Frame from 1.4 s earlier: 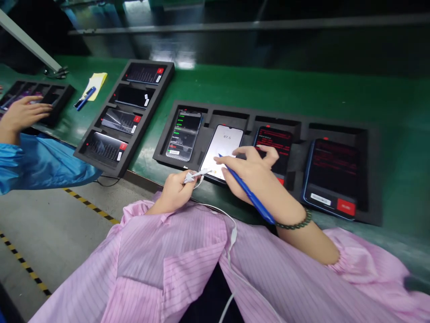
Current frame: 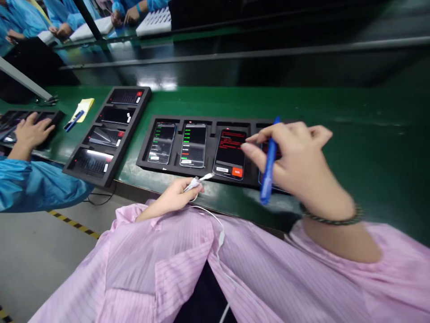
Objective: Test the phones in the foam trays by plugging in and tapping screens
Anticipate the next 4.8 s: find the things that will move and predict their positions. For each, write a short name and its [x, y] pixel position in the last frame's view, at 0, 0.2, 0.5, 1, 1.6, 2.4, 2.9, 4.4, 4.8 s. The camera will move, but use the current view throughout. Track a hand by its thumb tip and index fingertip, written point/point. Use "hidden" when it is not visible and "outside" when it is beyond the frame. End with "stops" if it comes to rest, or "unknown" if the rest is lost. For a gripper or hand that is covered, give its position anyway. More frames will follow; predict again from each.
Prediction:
blue pen: [270, 161] [298, 143] [271, 136] [265, 141] [256, 147] [265, 144] [329, 113] [339, 112] [320, 118]
white multi-plug test cable: [196, 183] [211, 186] [215, 186] [213, 186] [216, 188] [215, 181] [237, 233] [231, 235] [205, 223]
left hand: [202, 187]/[200, 194] [216, 190]/[210, 198] [214, 188]/[208, 196] [209, 188]/[204, 197] [210, 190]/[206, 192] [208, 185]/[206, 195] [235, 238]/[248, 247] [242, 238]/[230, 234] [225, 249]/[207, 224]
right hand: [243, 145]/[251, 145] [259, 134]/[266, 135] [246, 129]/[253, 130] [240, 137]/[246, 135] [238, 141]/[246, 139] [243, 139]/[255, 136] [302, 95]/[311, 106] [314, 101]/[318, 103] [292, 108]/[308, 111]

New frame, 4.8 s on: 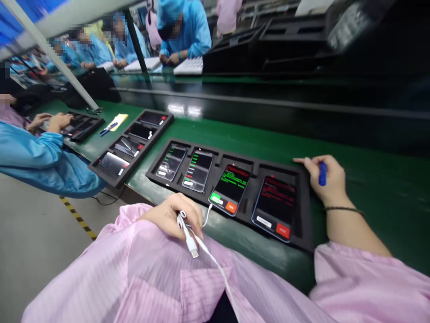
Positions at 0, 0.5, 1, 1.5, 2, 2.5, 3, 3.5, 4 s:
blue pen: [322, 173] [313, 175] [314, 178] [318, 179] [338, 181] [359, 250] [276, 227] [282, 234] [283, 238]
white multi-plug test cable: [188, 237] [175, 201] [173, 188] [178, 190] [179, 182] [202, 206] [193, 231] [194, 233] [192, 223]
left hand: [196, 260]/[191, 240] [177, 207]/[186, 213] [172, 190]/[178, 193] [176, 193]/[182, 196] [179, 185]/[180, 195] [203, 212]/[208, 219] [189, 248]/[193, 250] [188, 240]/[191, 244] [194, 228]/[195, 235]
right hand: [295, 157]/[312, 164] [290, 163]/[307, 172] [284, 168]/[304, 173] [290, 166]/[309, 174] [318, 158]/[318, 168] [339, 206]/[302, 197] [254, 191]/[245, 189] [259, 199]/[247, 195] [263, 203]/[249, 199]

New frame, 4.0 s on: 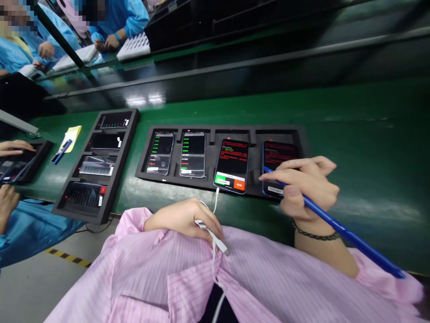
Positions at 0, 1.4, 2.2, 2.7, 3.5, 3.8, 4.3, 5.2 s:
blue pen: [331, 221] hidden [281, 201] [364, 214] [319, 134] [337, 130] [267, 209] [280, 199]
white multi-plug test cable: [212, 235] [203, 218] [204, 218] [202, 224] [206, 213] [205, 212] [208, 220] [209, 221]
left hand: [218, 241]/[222, 249] [208, 252]/[210, 231] [216, 262]/[215, 231] [219, 265]/[213, 239] [228, 248]/[219, 226] [225, 241]/[214, 225] [225, 248]/[222, 233] [224, 240]/[221, 233]

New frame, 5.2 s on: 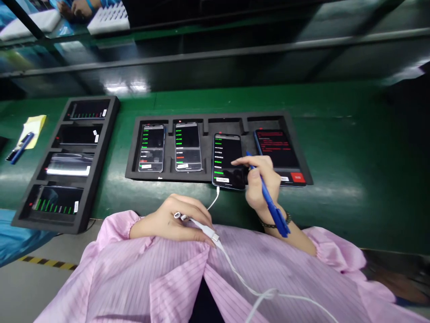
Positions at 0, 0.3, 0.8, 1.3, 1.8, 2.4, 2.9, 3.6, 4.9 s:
blue pen: [268, 197] [266, 198] [261, 195] [282, 193] [293, 198] [290, 191] [291, 196] [310, 194] [308, 198]
left hand: [216, 245]/[212, 238] [214, 244]/[209, 237] [214, 240]/[205, 235] [218, 253]/[207, 234] [217, 254]/[204, 235] [212, 249]/[194, 237] [211, 241]/[189, 233] [212, 238]/[190, 232] [215, 237]/[193, 229]
right hand: [253, 169]/[235, 166] [248, 174]/[229, 169] [243, 167]/[230, 159] [270, 164]/[248, 159] [279, 170]/[249, 165] [263, 164]/[244, 168] [240, 171]/[245, 172] [242, 180]/[255, 191] [244, 180]/[252, 192]

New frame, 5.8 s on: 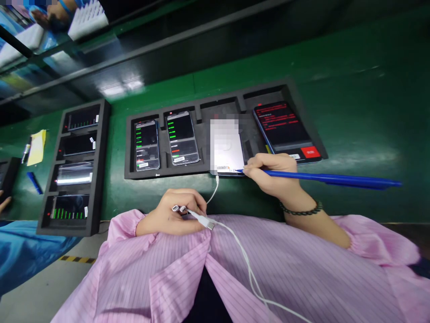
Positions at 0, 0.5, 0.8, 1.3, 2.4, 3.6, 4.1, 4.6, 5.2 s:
blue pen: [318, 178] [293, 181] [279, 184] [266, 189] [302, 208] [263, 176] [348, 96] [327, 109] [301, 115]
white multi-plug test cable: [196, 214] [200, 214] [202, 214] [204, 212] [207, 187] [227, 192] [283, 182] [291, 189] [278, 177]
smartphone with white sticker: [286, 131] [286, 131] [286, 131] [286, 131] [286, 131] [286, 131] [281, 133] [277, 134] [266, 136]
left hand: [214, 231]/[192, 222] [217, 232]/[200, 224] [219, 236]/[207, 224] [222, 237]/[210, 221] [212, 181]/[200, 197] [247, 200]/[232, 202] [292, 187]/[278, 203] [286, 189]/[272, 191] [282, 178]/[274, 190]
right hand: [243, 167]/[256, 177] [248, 153]/[240, 157] [240, 150]/[227, 150] [230, 173]/[220, 156] [257, 170]/[242, 170] [255, 146]/[257, 133] [316, 65]/[279, 92] [290, 91]/[271, 103] [277, 94]/[267, 104]

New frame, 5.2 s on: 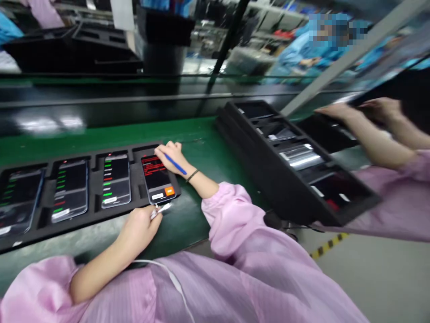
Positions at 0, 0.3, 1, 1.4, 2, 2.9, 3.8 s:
blue pen: [174, 163] [173, 165] [176, 170] [178, 169] [180, 171] [198, 164] [200, 164]
white multi-plug test cable: [159, 211] [148, 211] [146, 211] [146, 212] [150, 209] [105, 283] outside
smartphone with white sticker: [157, 178] [158, 182] [158, 186] [157, 185] [157, 183] [152, 186] [152, 186]
left hand: [160, 212]/[158, 223] [164, 208]/[160, 220] [160, 208]/[159, 224] [160, 205]/[158, 222] [148, 212]/[154, 223] [120, 322]/[135, 299] outside
right hand: [156, 150]/[156, 155] [155, 152]/[155, 156] [157, 157]/[158, 163] [159, 157]/[160, 164] [159, 158]/[161, 164] [182, 146]/[178, 152] [184, 146]/[180, 152]

